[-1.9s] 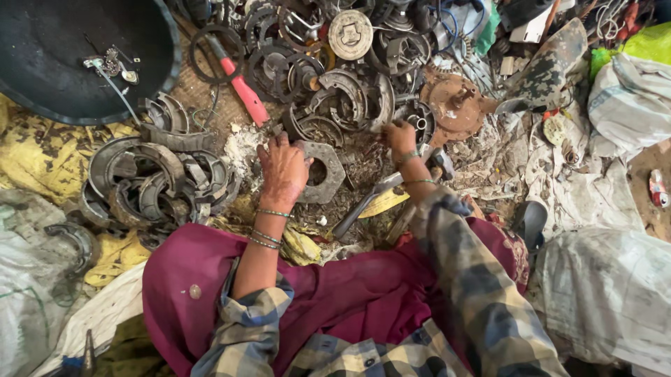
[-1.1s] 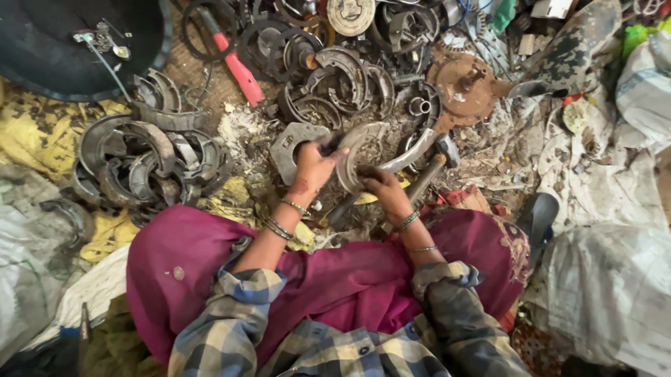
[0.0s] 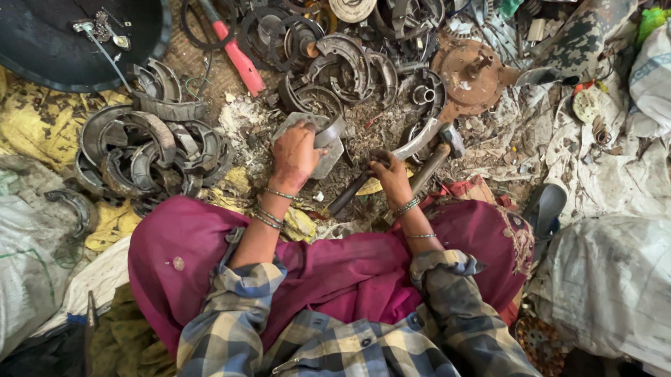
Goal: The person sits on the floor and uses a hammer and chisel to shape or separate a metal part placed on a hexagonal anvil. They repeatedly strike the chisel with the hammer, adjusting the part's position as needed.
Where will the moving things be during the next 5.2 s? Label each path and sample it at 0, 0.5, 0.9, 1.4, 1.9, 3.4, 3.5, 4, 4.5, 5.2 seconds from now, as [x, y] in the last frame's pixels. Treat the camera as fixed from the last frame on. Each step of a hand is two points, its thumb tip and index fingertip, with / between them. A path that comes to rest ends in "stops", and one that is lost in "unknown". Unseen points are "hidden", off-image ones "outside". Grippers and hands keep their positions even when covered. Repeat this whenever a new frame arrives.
curved metal brake shoe: [328, 132] [331, 147] [328, 139] [328, 139] [318, 135] stops
wooden-handled hammer: [433, 163] [433, 163] [425, 169] [422, 168] [428, 161] [371, 159] [395, 160] [373, 157] [348, 163] [357, 170]
left hand: [324, 153]/[313, 134] [326, 166]/[316, 150] [328, 169]/[315, 155] [324, 171]/[314, 153] [319, 168]/[309, 154] [313, 167]/[310, 152] [313, 167]/[311, 152] [315, 168]/[308, 155] [314, 161]/[310, 153] [310, 160]/[311, 155]
right hand: [372, 163]/[371, 153] [374, 163]/[372, 153] [429, 155]/[439, 150] [423, 155]/[421, 158] [440, 142]/[438, 142] [361, 180]/[381, 157] [373, 175]/[401, 154] [363, 176]/[379, 159] [341, 178]/[358, 157] [350, 185]/[365, 171]

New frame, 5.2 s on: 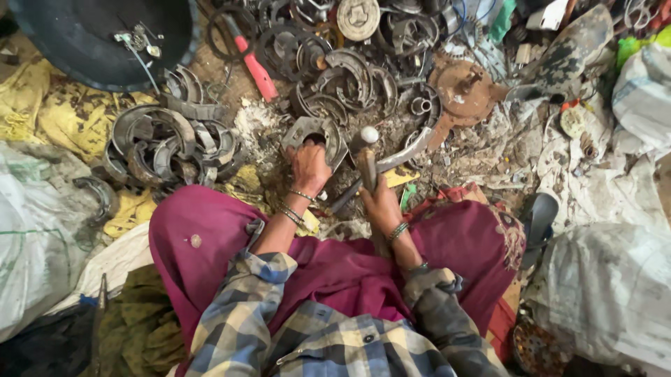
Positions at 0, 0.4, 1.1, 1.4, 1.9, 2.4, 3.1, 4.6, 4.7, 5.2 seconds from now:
wooden-handled hammer: [367, 169] [416, 156] [400, 158] [375, 160] [366, 167] [413, 159] [404, 160] [372, 166] [361, 169] [398, 165]
left hand: [321, 159]/[322, 155] [331, 166]/[322, 155] [334, 164]/[322, 153] [326, 158]/[321, 152] [335, 158]/[324, 149] [324, 159]/[323, 154] [328, 162]/[324, 155] [324, 162]/[322, 157] [322, 160]/[321, 156] [329, 160]/[323, 154]
right hand: [359, 184]/[374, 172] [395, 174]/[421, 153] [385, 176]/[405, 158] [368, 182]/[380, 170] [364, 182]/[379, 167] [398, 174]/[423, 154] [390, 178]/[409, 158] [366, 179]/[381, 163] [357, 184]/[370, 169] [384, 178]/[404, 161]

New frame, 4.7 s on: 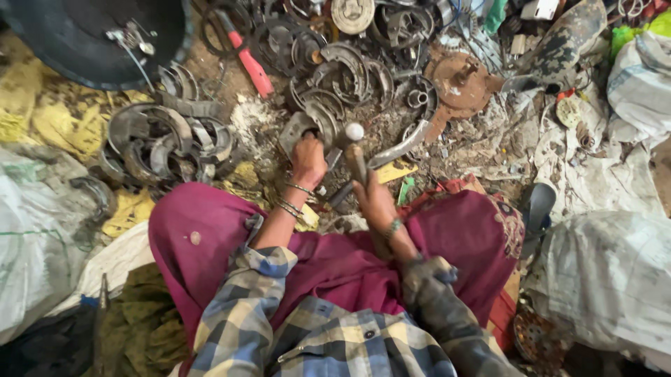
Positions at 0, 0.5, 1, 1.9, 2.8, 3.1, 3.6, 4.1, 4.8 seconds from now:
curved metal brake shoe: [325, 123] [325, 124] [325, 122] [330, 124] [333, 127] [330, 126] [328, 126] [311, 119] [325, 148]
wooden-handled hammer: [358, 167] [394, 161] [390, 156] [389, 162] [365, 176] [401, 167] [372, 177] [383, 179] [383, 178]
left hand: [319, 158]/[318, 154] [325, 158]/[320, 152] [323, 158]/[319, 155] [334, 163]/[323, 154] [334, 159]/[326, 153] [332, 163]/[324, 155] [330, 159]/[322, 154] [322, 122]/[317, 119] [322, 116]/[311, 110]
right hand: [354, 181]/[367, 167] [380, 174]/[399, 157] [384, 177]/[398, 157] [381, 182]/[397, 162] [362, 192]/[372, 179] [392, 185]/[407, 164] [371, 188]/[378, 183] [383, 180]/[378, 187] [382, 179]/[378, 188]

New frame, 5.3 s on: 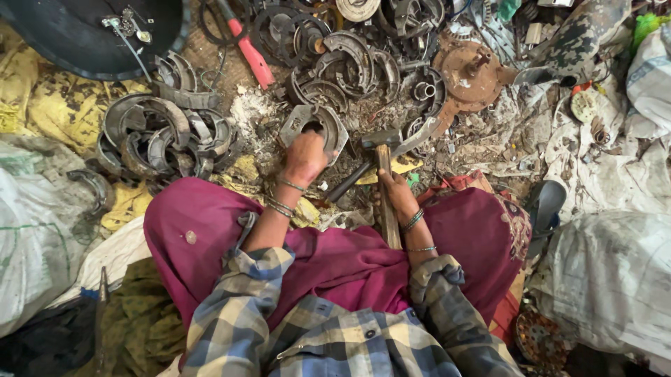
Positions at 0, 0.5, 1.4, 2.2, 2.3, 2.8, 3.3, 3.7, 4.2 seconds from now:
wooden-handled hammer: [384, 171] [387, 151] [382, 153] [364, 161] [373, 158] [381, 155] [413, 141] [364, 159] [405, 159]
right hand: [382, 171]/[380, 181] [375, 178]/[390, 154] [368, 166]/[384, 149] [359, 176]/[370, 161] [366, 175]/[377, 162] [371, 172]/[382, 155] [400, 165]/[411, 144] [358, 174]/[371, 160] [386, 173]/[401, 155]

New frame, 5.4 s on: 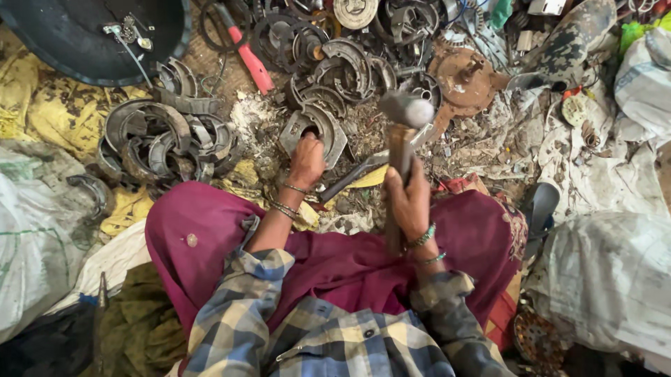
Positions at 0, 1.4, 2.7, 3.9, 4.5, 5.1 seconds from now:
curved metal brake shoe: [324, 124] [321, 120] [313, 118] stops
wooden-handled hammer: [399, 153] [398, 156] [362, 161] [381, 158] [395, 151] [402, 151]
right hand: [391, 172]/[401, 155] [389, 171]/[400, 155] [360, 174]/[368, 165] [368, 171]/[380, 158] [383, 168]/[394, 152] [393, 161]/[397, 160]

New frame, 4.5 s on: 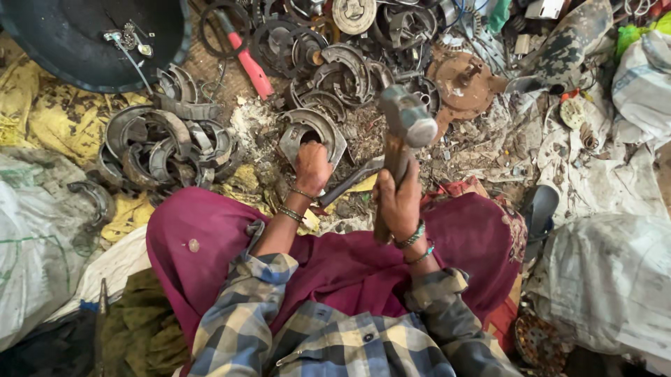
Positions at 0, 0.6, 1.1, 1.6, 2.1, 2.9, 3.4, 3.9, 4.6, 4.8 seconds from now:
curved metal brake shoe: [316, 120] [313, 122] [325, 137] [322, 140] [322, 144] [295, 125] [310, 129] [316, 134] [317, 135] [324, 138]
wooden-handled hammer: [396, 157] [403, 156] [437, 166] [429, 172] stops
long curved blade with dark handle: [375, 164] [375, 164] [375, 164] [393, 167] [394, 172] [406, 207] [418, 165] [354, 151] [375, 147] [465, 146]
left hand: [326, 162]/[322, 160] [330, 159]/[317, 156] [312, 134]/[321, 113] [312, 126]/[314, 120] [310, 134]/[304, 121] [301, 130]/[295, 129] [315, 139]/[313, 125] [311, 144]/[305, 142] stops
right hand: [384, 173]/[395, 158] [394, 166]/[398, 165] [423, 172]/[446, 164] [365, 173]/[377, 179] [358, 170]/[364, 179] [376, 176]/[371, 176] [365, 182]/[378, 169] [352, 193]/[359, 173] [359, 186]/[368, 171] [379, 172]/[390, 161]

